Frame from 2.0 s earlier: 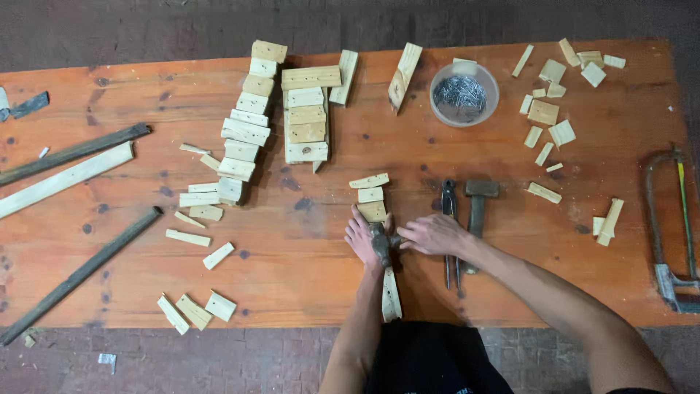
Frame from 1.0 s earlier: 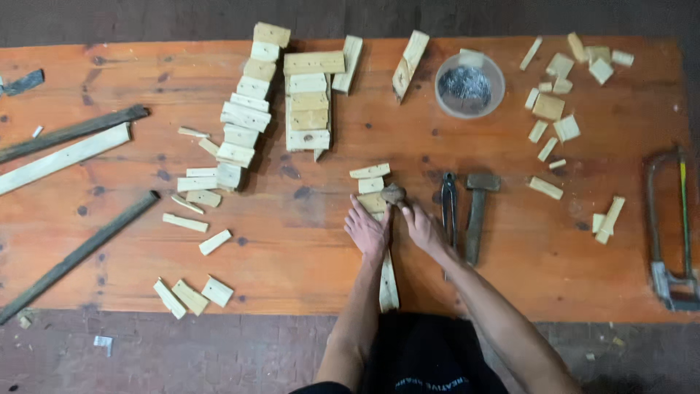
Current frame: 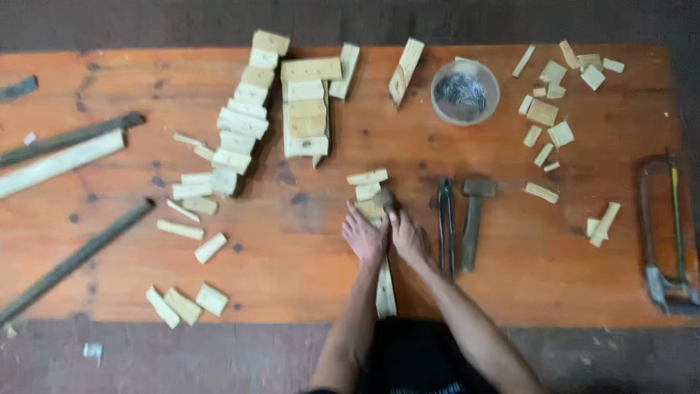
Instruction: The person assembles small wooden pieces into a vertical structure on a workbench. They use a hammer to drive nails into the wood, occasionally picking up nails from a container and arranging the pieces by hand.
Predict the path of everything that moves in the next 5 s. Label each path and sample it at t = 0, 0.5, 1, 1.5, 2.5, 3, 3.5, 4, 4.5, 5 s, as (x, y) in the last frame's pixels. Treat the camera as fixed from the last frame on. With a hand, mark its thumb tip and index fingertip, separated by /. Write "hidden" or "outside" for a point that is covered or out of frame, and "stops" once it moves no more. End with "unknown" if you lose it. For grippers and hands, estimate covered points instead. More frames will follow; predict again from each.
hammer with yellow handle: (390, 210) (393, 208) (422, 233) (421, 236) (419, 243) stops
left hand: (389, 217)/(348, 202) (387, 215)/(349, 201) (386, 212)/(347, 203) (380, 207)/(353, 201) (392, 222)/(413, 217) (435, 223)/(448, 202) (437, 197)/(446, 194) (454, 198)/(479, 192) (434, 209)/(439, 230) (383, 239)/(385, 236)
right hand: (389, 215)/(397, 211) (392, 213)/(401, 215) (420, 240)/(426, 241) (412, 250)/(422, 246) (407, 240)/(405, 218) (442, 218)/(424, 202) (444, 238)/(439, 209) (477, 204)/(488, 175) (451, 224)/(446, 213) (397, 243)/(390, 237)

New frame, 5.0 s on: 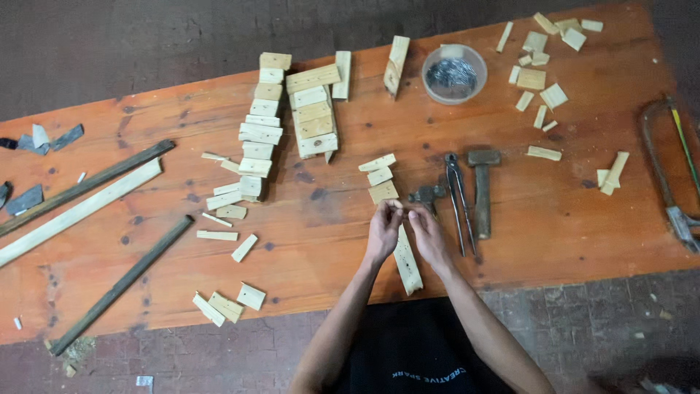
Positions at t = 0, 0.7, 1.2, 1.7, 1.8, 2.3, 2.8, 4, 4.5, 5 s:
short tan wooden slat with rounded end: (231, 211) (231, 211) (231, 211) (231, 211) (230, 214) (262, 233) (373, 224) (395, 208) (396, 206) (390, 203)
left hand: (400, 210)/(401, 207) (355, 238)/(357, 236) (249, 243)/(254, 240) (215, 237)/(221, 235) (214, 235)/(220, 233) (250, 233)/(254, 222) (356, 227)/(355, 221) (379, 211)/(376, 210) (378, 206)/(376, 208) (388, 221)/(382, 219)
right hand: (413, 211)/(406, 208) (385, 223)/(381, 226) (277, 228)/(282, 222) (238, 222)/(243, 207) (236, 221)/(243, 209) (274, 241)/(275, 224) (388, 225)/(390, 212) (407, 213)/(409, 196) (406, 215)/(414, 195) (400, 234)/(404, 214)

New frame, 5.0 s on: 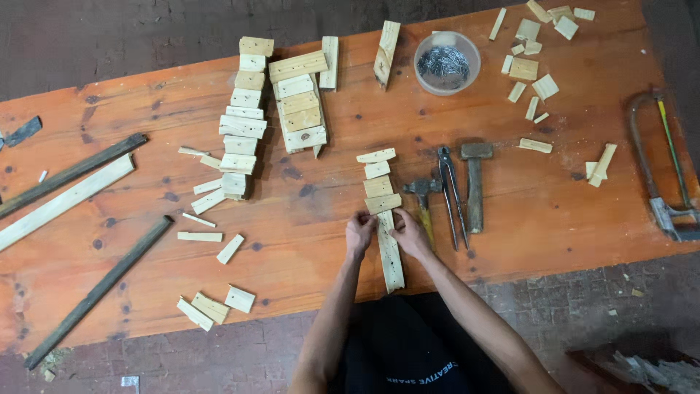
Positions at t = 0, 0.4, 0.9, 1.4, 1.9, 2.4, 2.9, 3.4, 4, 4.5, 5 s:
small steel nail: hidden hidden hidden hidden hidden hidden hidden (447, 117) (419, 172) (390, 184) (385, 185)
left hand: (377, 217)/(371, 215) (373, 216)/(366, 211) (402, 167)/(400, 166) (428, 115)/(425, 116) (426, 90)/(423, 95) (424, 101)/(422, 103) (424, 112)/(425, 114) (427, 143)/(424, 133) (422, 176)/(420, 171) (395, 185)/(396, 180) (385, 188)/(387, 180)
right hand: (390, 230)/(394, 209) (389, 231)/(393, 212) (449, 166)/(440, 168) (465, 94)/(464, 98) (438, 75)/(440, 70) (435, 82)/(438, 76) (462, 71)/(464, 71) (447, 119)/(447, 113) (423, 175)/(422, 170) (388, 242)/(377, 231) (364, 299)/(271, 203)

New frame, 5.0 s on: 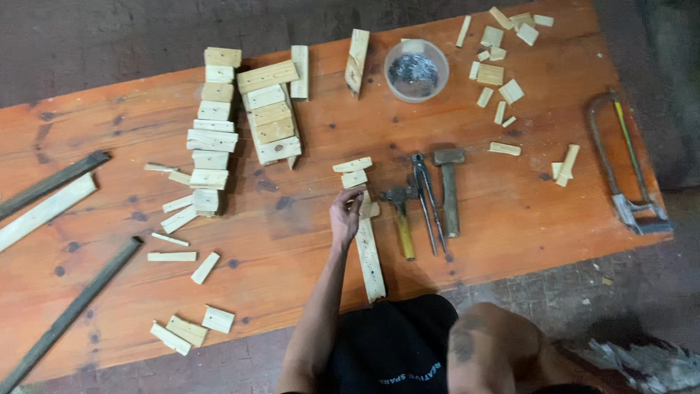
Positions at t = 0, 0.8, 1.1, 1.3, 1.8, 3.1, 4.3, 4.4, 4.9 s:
small steel nail: (362, 194) (357, 209) hidden hidden hidden hidden hidden hidden hidden
left hand: (362, 196)/(364, 188) (360, 211)/(359, 207) (363, 211)/(361, 208) (362, 210)/(361, 207) stops
right hand: (320, 363)/(209, 263) (394, 233)/(411, 222) (395, 231)/(411, 222) (395, 232)/(410, 223) (396, 231)/(410, 221) (408, 225)/(415, 214) stops

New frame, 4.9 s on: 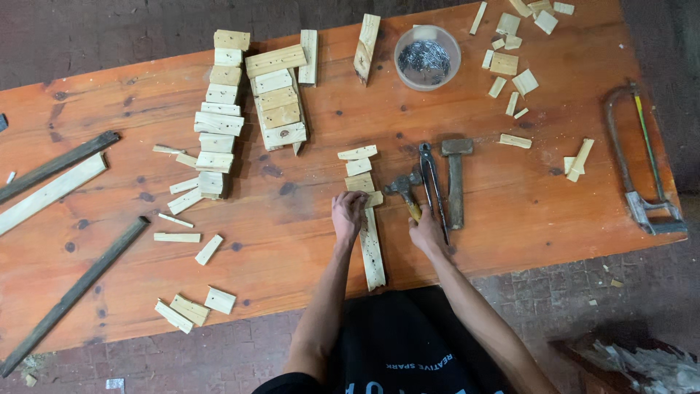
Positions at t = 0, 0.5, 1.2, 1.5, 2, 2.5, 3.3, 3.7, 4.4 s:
hammer with yellow handle: (410, 201) (409, 201) (410, 201) (410, 201) (416, 200) (389, 211) (384, 208) (381, 210) (395, 205)
right hand: (408, 219)/(417, 208) (408, 220)/(417, 208) (408, 220)/(417, 209) (408, 220)/(418, 208) (405, 210)/(415, 222) (392, 218)/(397, 238) (389, 217)/(391, 237) (387, 216)/(390, 236) (400, 214)/(399, 234)

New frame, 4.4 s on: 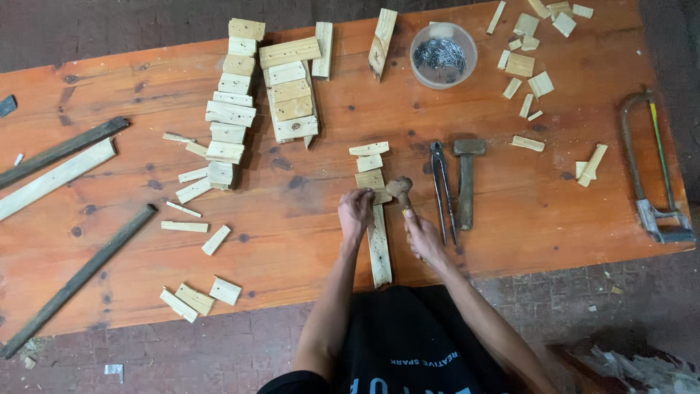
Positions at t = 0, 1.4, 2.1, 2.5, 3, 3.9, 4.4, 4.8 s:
hammer with yellow handle: (405, 202) (447, 178) (449, 165) (443, 169) (450, 161) (450, 150) (456, 147) (459, 150)
small steel nail: (370, 197) (413, 115) hidden hidden hidden hidden hidden hidden
left hand: (371, 193)/(371, 192) (418, 115)/(412, 115) (437, 72)/(435, 75) (434, 58)/(433, 62) (435, 54)/(431, 54) (429, 52)/(428, 50) (438, 47)/(434, 43) (438, 32)/(439, 50)
right hand: (409, 211)/(407, 232) (450, 186)/(447, 203) (452, 175)/(453, 193) (445, 183)/(439, 184) (455, 165)/(454, 186) (468, 157)/(462, 180) (464, 154)/(456, 179) (461, 162)/(462, 181)

